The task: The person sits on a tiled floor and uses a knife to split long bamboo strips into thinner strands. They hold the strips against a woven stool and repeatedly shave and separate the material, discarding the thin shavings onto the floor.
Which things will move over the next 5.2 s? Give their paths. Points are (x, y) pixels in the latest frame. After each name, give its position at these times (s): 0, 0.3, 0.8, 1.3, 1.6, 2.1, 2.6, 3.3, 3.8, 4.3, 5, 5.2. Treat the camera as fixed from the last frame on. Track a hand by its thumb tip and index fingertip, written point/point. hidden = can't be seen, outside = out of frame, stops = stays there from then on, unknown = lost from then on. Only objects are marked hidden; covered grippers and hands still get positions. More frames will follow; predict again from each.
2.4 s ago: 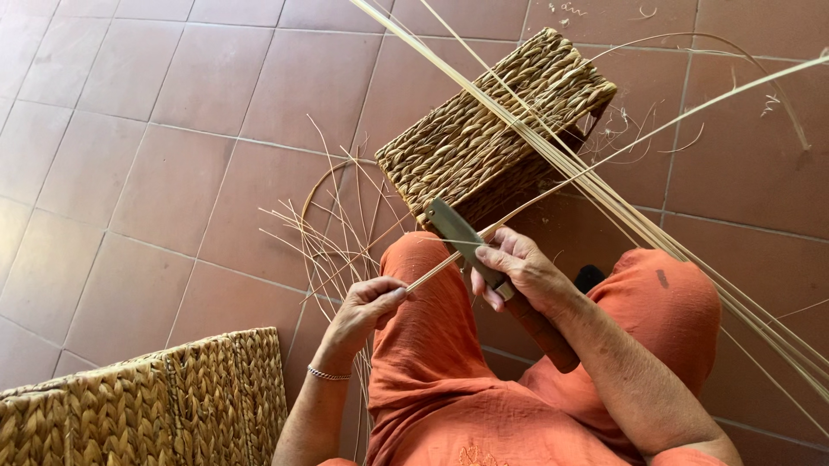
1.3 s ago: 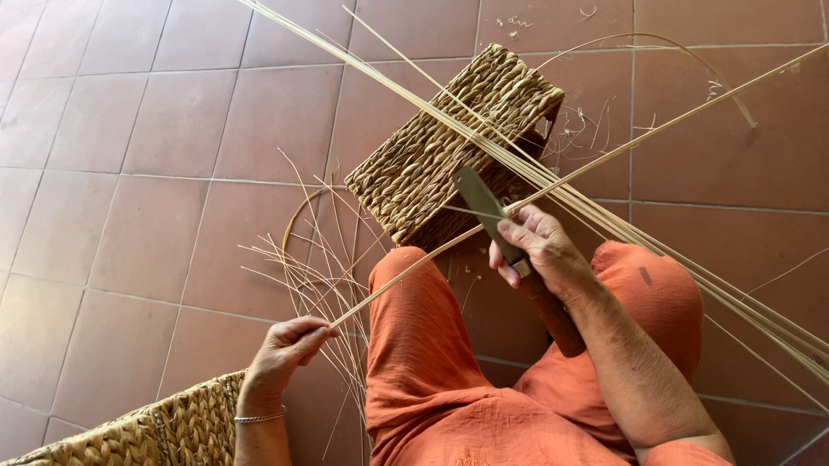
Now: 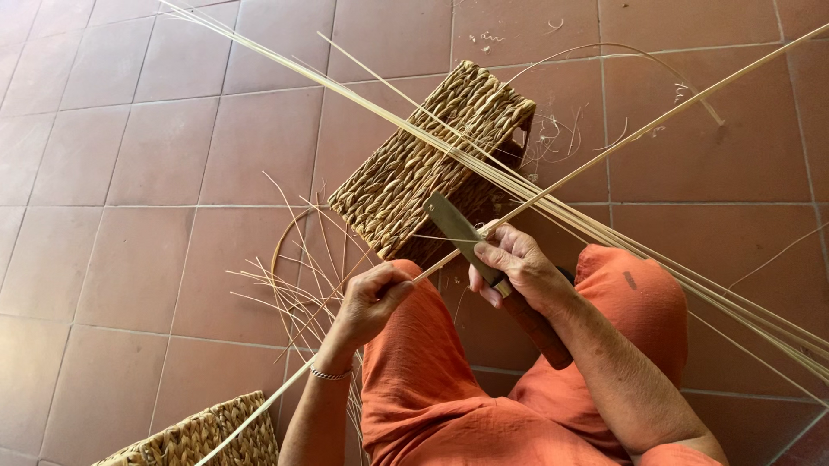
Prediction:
wooden-handled knife: (499, 281) (520, 270) (541, 256) (513, 274) (530, 268) (553, 258) (512, 278) (550, 266) (580, 255) (619, 257) (566, 252) (598, 237)
long flat bamboo strip: (505, 219) (511, 218) (518, 215) (504, 226) (503, 229) (503, 227) (471, 247) (414, 269) (370, 278) (320, 310) (521, 217) (543, 216)
left hand: (409, 288)/(408, 288) (385, 300)/(384, 303) (372, 289)/(378, 283) (449, 261)/(454, 259) (424, 270)/(428, 271) (369, 286)/(375, 284) (441, 273)/(444, 260) (402, 276)/(410, 269) (363, 281)/(368, 278) (394, 252)/(402, 244) (427, 261)/(437, 263) (404, 289)/(414, 287)
right hand: (488, 236)/(481, 240) (510, 227)/(503, 232) (529, 216)/(523, 219) (499, 236)/(494, 240) (517, 228)/(510, 234) (545, 216)/(536, 220) (503, 238)/(494, 239) (541, 222)/(536, 229) (581, 210)/(569, 211) (634, 222)/(608, 182) (557, 212)/(544, 208) (598, 193)/(583, 179)

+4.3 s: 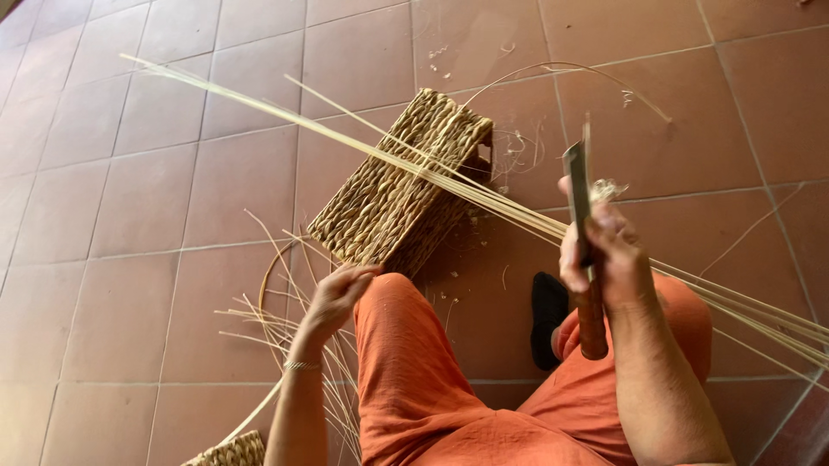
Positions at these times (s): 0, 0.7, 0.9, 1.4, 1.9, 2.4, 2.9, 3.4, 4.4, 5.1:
wooden-handled knife: (586, 255) (538, 256) (564, 238) (483, 310) (482, 311) (501, 287) (490, 294) (487, 301) (479, 302) (568, 239)
long flat bamboo strip: (308, 339) (493, 227) (512, 224) (517, 218) (497, 230) (509, 222) (487, 237) (449, 275) (374, 325) (318, 336)
left hand: (376, 274)/(384, 265) (409, 279)/(420, 280) (390, 308)/(400, 307) (426, 299)/(430, 293) (419, 304)/(421, 298) (393, 322)/(399, 317) (407, 318)/(412, 310) (411, 315)/(416, 307) (414, 305)/(418, 297) (368, 307)/(374, 301)
right hand: (592, 221)/(566, 186) (524, 219)/(512, 216) (559, 197)/(543, 186) (460, 278)/(451, 276) (461, 276)/(451, 274) (487, 249)/(479, 254) (472, 261)/(464, 266) (469, 266)/(463, 272) (462, 266)/(455, 269) (567, 194)/(544, 184)

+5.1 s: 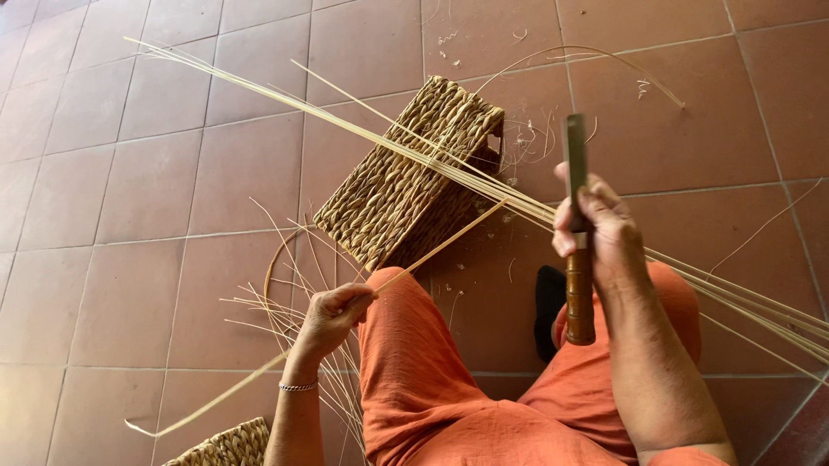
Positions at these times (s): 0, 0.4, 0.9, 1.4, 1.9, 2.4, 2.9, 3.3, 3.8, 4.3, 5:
wooden-handled knife: (579, 233) (543, 263) (505, 301) (515, 298) (566, 255) (577, 246) (539, 268) (523, 284) (503, 270) (443, 287) (424, 329)
long flat bamboo strip: (324, 326) (324, 318) (296, 329) (302, 346) (346, 296) (258, 293) (111, 225) (138, 316) (380, 299) (464, 260) (316, 288)
left hand: (373, 298)/(379, 292) (382, 280)/(386, 275) (450, 265)/(451, 252) (460, 254)/(453, 240) (384, 277)/(393, 260) (205, 304)/(203, 290) (34, 211)/(63, 224) (238, 219)/(255, 223) (295, 324)/(299, 321) (320, 285)/(312, 257) (500, 254)/(491, 243)
right hand: (580, 187)/(556, 177) (532, 222)/(520, 185) (486, 268)/(464, 247) (498, 269)/(474, 232) (576, 217)/(524, 195) (562, 195)/(552, 179) (535, 222)/(519, 207) (508, 242)/(494, 231) (497, 213)/(462, 222) (429, 241)/(406, 239) (367, 302)/(366, 281)

